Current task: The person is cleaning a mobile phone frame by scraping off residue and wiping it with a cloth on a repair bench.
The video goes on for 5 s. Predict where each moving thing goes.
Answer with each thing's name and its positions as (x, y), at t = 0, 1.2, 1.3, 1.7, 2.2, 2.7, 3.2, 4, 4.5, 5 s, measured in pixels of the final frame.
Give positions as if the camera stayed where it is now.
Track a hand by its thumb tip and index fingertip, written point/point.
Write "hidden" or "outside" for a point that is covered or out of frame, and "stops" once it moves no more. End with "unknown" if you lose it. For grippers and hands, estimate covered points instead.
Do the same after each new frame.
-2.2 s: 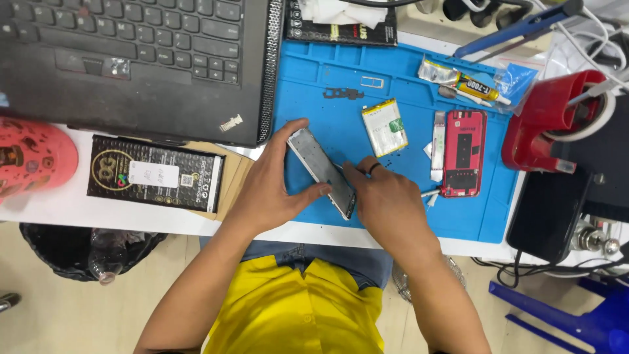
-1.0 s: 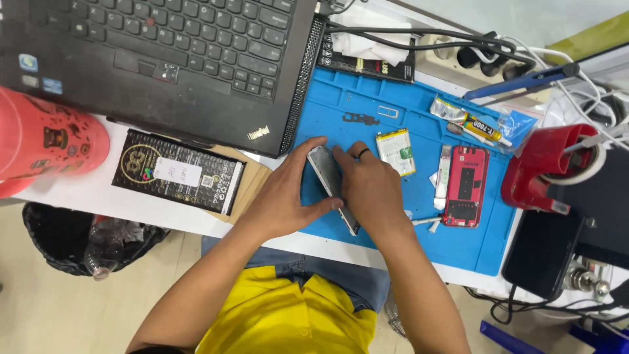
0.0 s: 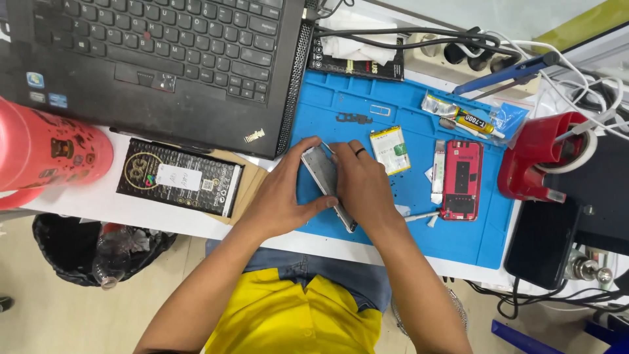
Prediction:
silver phone frame: (326, 182) (328, 183) (328, 184) (327, 181) (327, 183) (326, 183) (327, 183) (334, 187) (336, 196) (327, 182)
metal tweezers: (330, 150) hidden hidden hidden hidden hidden hidden hidden (360, 178) hidden
left hand: (339, 200)/(316, 136) (338, 201)/(316, 137) (338, 202)/(317, 137) (339, 200)/(316, 136) (337, 202)/(316, 138) (337, 203)/(316, 139) (337, 201)/(315, 137) (339, 206)/(322, 137) (341, 234)/(338, 144) (328, 215)/(320, 122)
right hand: (337, 156)/(329, 148) (365, 201)/(340, 178) (360, 189)/(335, 169) (348, 196)/(336, 164) (348, 171)/(326, 151) (344, 170)/(323, 150) (346, 170)/(324, 148) (380, 177)/(370, 178) (350, 171)/(341, 178) (383, 188)/(373, 187)

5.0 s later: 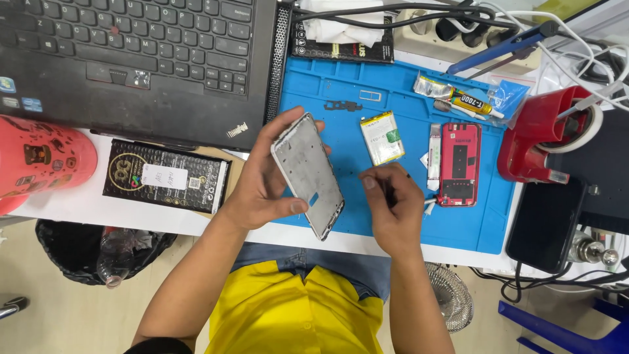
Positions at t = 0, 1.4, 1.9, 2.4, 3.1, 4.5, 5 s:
silver phone frame: (309, 175) (314, 172) (315, 175) (317, 181) (315, 187) stops
metal tweezers: hidden (333, 178) (329, 166) (328, 159) (327, 149) (324, 156) (321, 155)
left hand: (310, 209)/(299, 111) (323, 189)/(300, 123) (326, 197)/(304, 127) (328, 203)/(311, 133) (322, 204)/(311, 133) (328, 196)/(305, 142) (325, 195)/(305, 142)
right hand: (372, 178)/(362, 176) (349, 194)/(338, 181) (345, 191)/(335, 171) (342, 171)/(330, 154) (334, 156)/(325, 148) (341, 169)/(327, 157) (338, 175)/(326, 158)

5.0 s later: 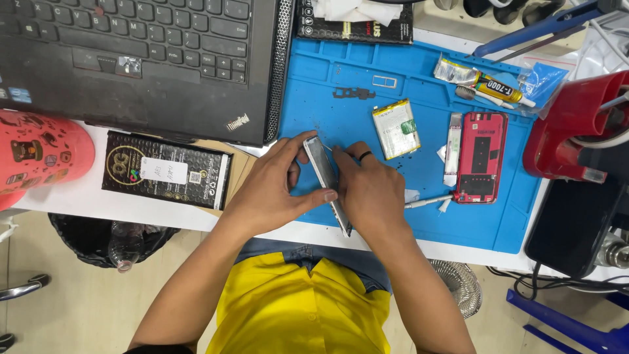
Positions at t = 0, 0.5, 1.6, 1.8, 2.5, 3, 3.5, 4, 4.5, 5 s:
silver phone frame: (327, 184) (327, 185) (326, 186) (326, 187) (326, 186) (324, 188) (327, 189) (328, 196) (327, 198) (338, 207)
metal tweezers: (329, 148) (329, 150) (326, 144) (327, 145) (326, 144) (324, 143) (328, 147) (344, 135) (326, 133) (345, 125)
left hand: (332, 195)/(311, 135) (333, 195)/(310, 136) (332, 198)/(309, 136) (332, 198)/(308, 136) (332, 197)/(309, 136) (331, 199)/(312, 137) (331, 201)/(311, 139) (327, 211)/(320, 138) (330, 210)/(320, 138) (334, 212)/(329, 149)
right hand: (348, 170)/(335, 152) (350, 169)/(335, 154) (346, 168)/(331, 146) (347, 173)/(332, 149) (348, 171)/(330, 146) (342, 162)/(328, 144) (342, 158)/(331, 148) (332, 141)/(328, 139) (333, 141)/(330, 140) (350, 134)/(348, 135)

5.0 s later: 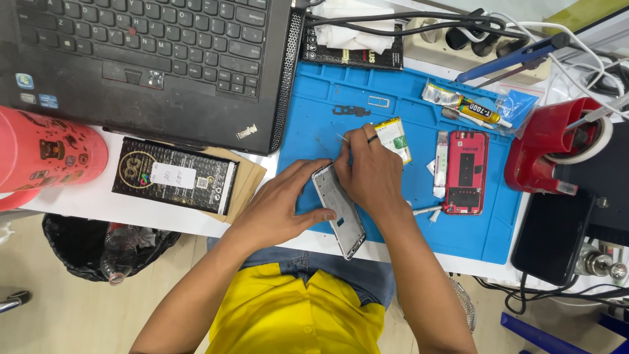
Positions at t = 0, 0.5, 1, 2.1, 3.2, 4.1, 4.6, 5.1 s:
metal tweezers: (344, 139) (352, 164) (347, 175) (346, 170) (347, 175) (345, 173) (343, 168) (356, 187)
left hand: (335, 215)/(330, 158) (343, 212)/(332, 161) (349, 209)/(335, 160) stops
right hand: (349, 147)/(347, 147) (367, 182)/(355, 161) (364, 198)/(353, 179) (362, 188)/(350, 175) (364, 192)/(351, 181) (362, 197)/(351, 175) (360, 192)/(348, 171) (374, 199)/(361, 194)

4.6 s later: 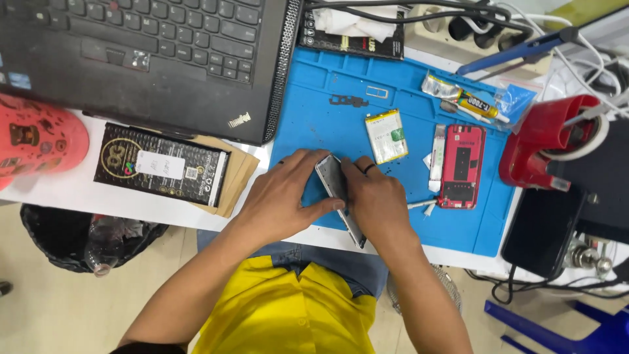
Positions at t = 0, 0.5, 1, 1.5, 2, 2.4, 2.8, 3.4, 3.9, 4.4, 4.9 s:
silver phone frame: (340, 198) (343, 196) (343, 197) (351, 207) (295, 181) (328, 183) (336, 212) (332, 140) (327, 125) (327, 98) (330, 103)
metal tweezers: (338, 159) (350, 179) (366, 163) (367, 193) (340, 162) (348, 167) (357, 171) (369, 178) stops
left hand: (341, 201)/(327, 151) (344, 202)/(329, 151) (344, 204)/(329, 151) (363, 221)/(349, 159) (252, 184)/(276, 89) (307, 234)/(279, 113) (309, 164)/(378, 171) (311, 116)/(365, 118) (305, 97)/(358, 105) (300, 72)/(359, 72) (303, 76)/(362, 79)
right hand: (354, 184)/(342, 162) (369, 192)/(356, 186) (377, 174)/(370, 162) (364, 201)/(368, 183) (354, 173)/(348, 156) (363, 209)/(371, 179) (384, 209)/(383, 162) (505, 148)/(513, 136) (607, 146)/(610, 139) (492, 130)/(494, 119) (457, 120)/(460, 109)

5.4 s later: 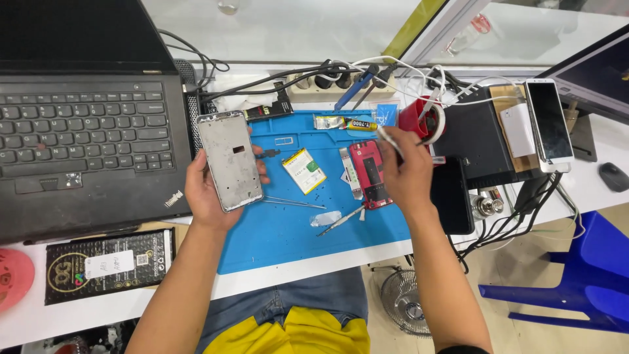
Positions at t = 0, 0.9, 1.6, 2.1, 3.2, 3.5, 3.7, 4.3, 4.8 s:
silver phone frame: (230, 160) (232, 165) (235, 166) (237, 174) (234, 176) (222, 183) (239, 176) (234, 166) (227, 167)
small white cleaning brush: (390, 141) (505, 211) (505, 210) (448, 237) hidden hidden (379, 288) (268, 205) (270, 205)
left hand: (200, 148)/(248, 133) (206, 157)/(251, 136) (207, 158)/(256, 138) (203, 163)/(257, 142) (197, 160)/(253, 140) (188, 163)/(243, 155) (201, 156)/(253, 148) (198, 153)/(247, 144) (192, 153)/(243, 144)
right hand: (384, 143)/(381, 133) (510, 227)/(509, 218) (515, 222)/(516, 212) (443, 238)/(445, 231) unknown

